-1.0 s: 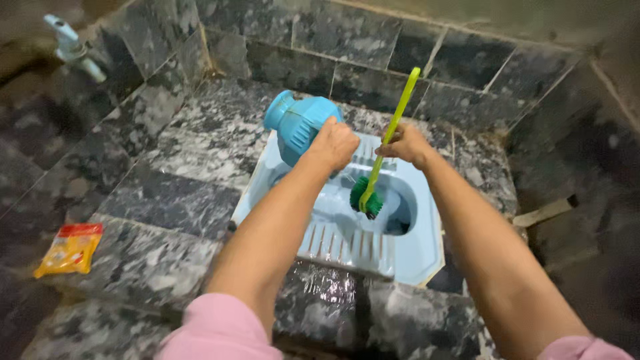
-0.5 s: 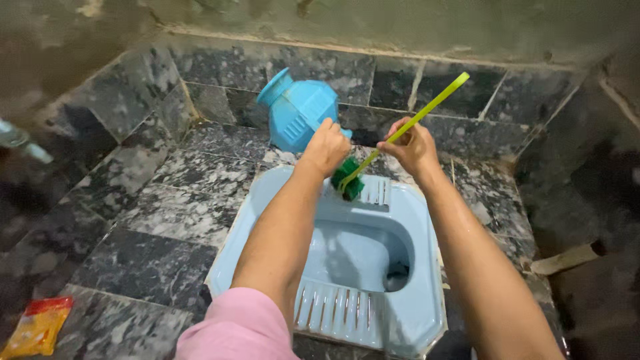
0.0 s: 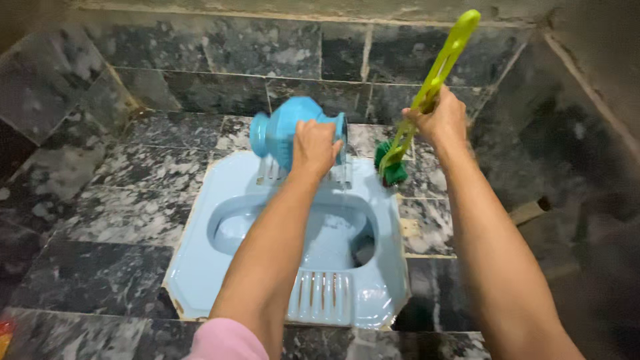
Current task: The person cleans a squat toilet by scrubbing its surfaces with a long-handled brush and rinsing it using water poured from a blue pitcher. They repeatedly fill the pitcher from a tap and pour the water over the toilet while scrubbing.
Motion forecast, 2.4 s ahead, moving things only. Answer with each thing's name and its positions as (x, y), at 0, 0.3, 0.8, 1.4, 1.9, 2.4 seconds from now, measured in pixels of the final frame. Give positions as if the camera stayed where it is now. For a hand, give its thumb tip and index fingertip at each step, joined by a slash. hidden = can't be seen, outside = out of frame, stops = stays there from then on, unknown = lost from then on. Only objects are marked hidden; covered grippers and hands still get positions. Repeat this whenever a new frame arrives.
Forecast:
blue plastic pitcher: (294, 133) (367, 162) (401, 159) (402, 154) (398, 157) (356, 158)
green long-handled toilet brush: (422, 104) (485, 96) (523, 49) (505, 56) (511, 49) (517, 50)
left hand: (341, 145)/(332, 138) (361, 148)/(344, 146) (398, 150)/(385, 157) (397, 150)/(386, 158) (390, 156)/(380, 164) (336, 153)/(328, 158)
right hand: (406, 114)/(425, 98) (465, 100)/(489, 82) (504, 58)/(527, 55) (502, 60)/(523, 56) (469, 84)/(495, 72) (381, 115)/(403, 98)

